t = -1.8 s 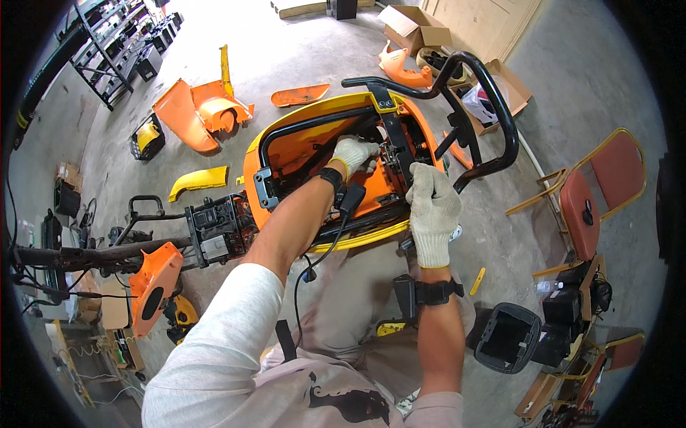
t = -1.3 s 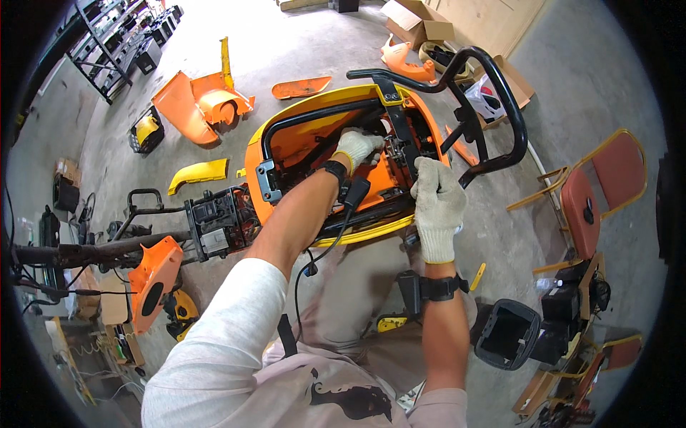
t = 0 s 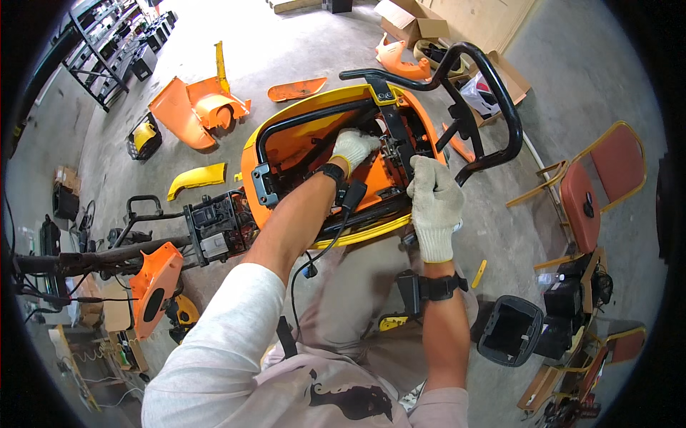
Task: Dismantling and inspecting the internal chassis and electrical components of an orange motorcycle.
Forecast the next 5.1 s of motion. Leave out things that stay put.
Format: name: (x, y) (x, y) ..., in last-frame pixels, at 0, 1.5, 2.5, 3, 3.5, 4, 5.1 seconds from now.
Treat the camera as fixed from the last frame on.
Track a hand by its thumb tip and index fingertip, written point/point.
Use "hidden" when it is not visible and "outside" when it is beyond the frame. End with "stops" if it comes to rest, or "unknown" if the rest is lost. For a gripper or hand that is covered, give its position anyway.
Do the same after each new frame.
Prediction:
small metal bolt: (382, 139) (377, 136) (343, 127) (319, 121) (309, 114) (305, 117) (302, 121)
left hand: (382, 141)/(374, 148) (374, 137)/(374, 147) (316, 97)/(332, 93) (298, 131)/(315, 123) (300, 121)/(308, 116) (295, 118)/(303, 114) (297, 121)/(300, 118)
right hand: (417, 163)/(415, 162) (417, 163)/(415, 161) (415, 155)/(407, 155) (401, 158)/(402, 151) (339, 153)/(338, 150) (287, 164)/(289, 157) unknown

